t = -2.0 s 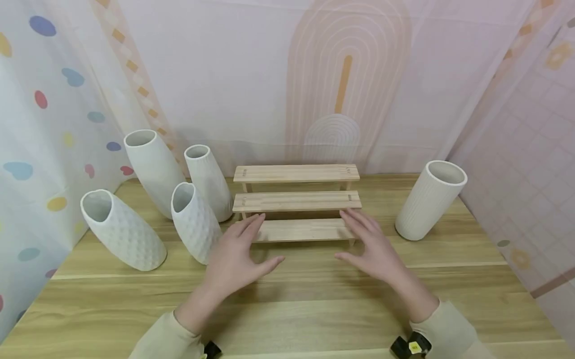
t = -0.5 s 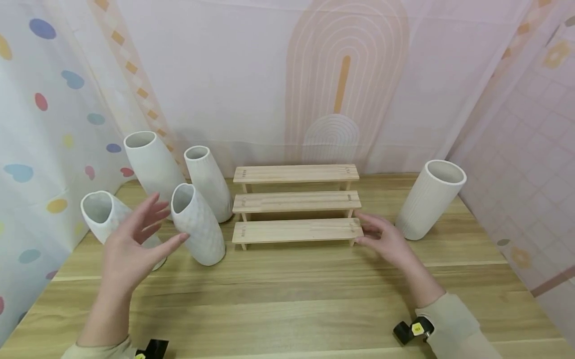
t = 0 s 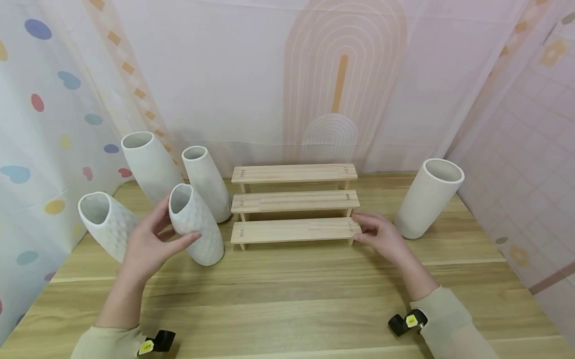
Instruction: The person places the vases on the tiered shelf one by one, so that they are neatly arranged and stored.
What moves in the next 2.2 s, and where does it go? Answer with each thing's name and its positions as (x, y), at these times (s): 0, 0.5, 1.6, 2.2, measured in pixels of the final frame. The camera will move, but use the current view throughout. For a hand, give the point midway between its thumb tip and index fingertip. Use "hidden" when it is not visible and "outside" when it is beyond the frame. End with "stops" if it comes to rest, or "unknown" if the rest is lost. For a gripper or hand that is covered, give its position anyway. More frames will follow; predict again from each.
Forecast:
white diamond-textured vase with heart-shaped mouth: (196, 225) (196, 226) (273, 209) (312, 202)
left hand: (179, 212) (178, 212) (261, 194) (302, 184)

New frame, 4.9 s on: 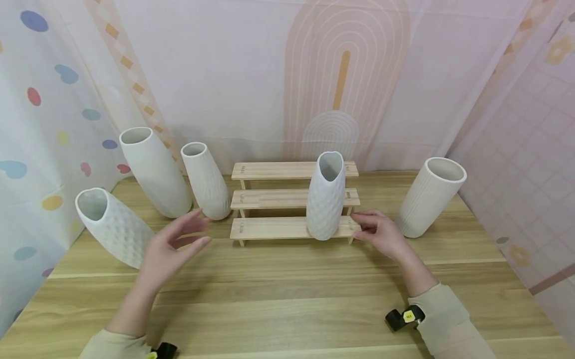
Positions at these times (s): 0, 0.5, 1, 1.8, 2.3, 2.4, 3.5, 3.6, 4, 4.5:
white diamond-textured vase with heart-shaped mouth: (119, 229) (119, 229) (119, 229) (120, 229) (121, 229) (122, 225) (217, 205) (227, 207) (250, 206) (264, 199)
left hand: (192, 225) (132, 240) (61, 240) (94, 214) (100, 213) (100, 211) (198, 188) (209, 189) (236, 189) (251, 181)

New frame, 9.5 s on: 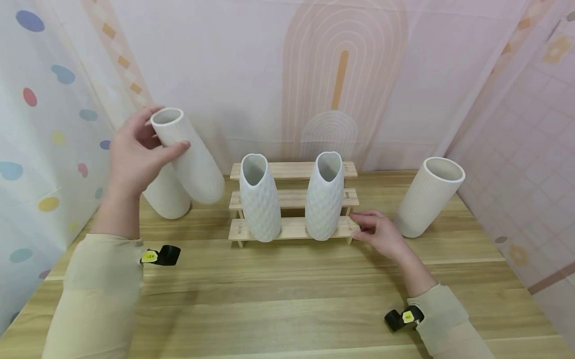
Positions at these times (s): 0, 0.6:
white tapered narrow-neck vase: (190, 157) (208, 126)
left hand: (170, 128) (190, 94)

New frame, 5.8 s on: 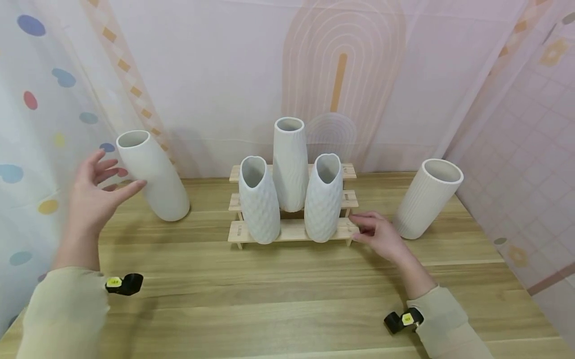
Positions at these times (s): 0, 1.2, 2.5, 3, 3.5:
tall white barrel-shaped vase: (155, 177) (155, 176) (180, 126) (208, 123) (226, 123)
left hand: (113, 165) (142, 171) (173, 124) (200, 122) (219, 121)

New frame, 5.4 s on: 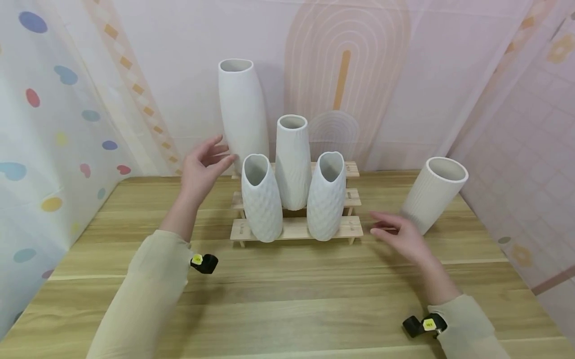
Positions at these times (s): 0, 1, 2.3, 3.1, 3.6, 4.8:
cream ribbed cylindrical vase: (432, 196) (432, 196) (430, 197) (431, 199) (422, 178) (360, 131)
left hand: (218, 147) (219, 219) (228, 228) stops
right hand: (357, 221) (413, 225) (412, 196) (411, 198) (401, 180) (342, 132)

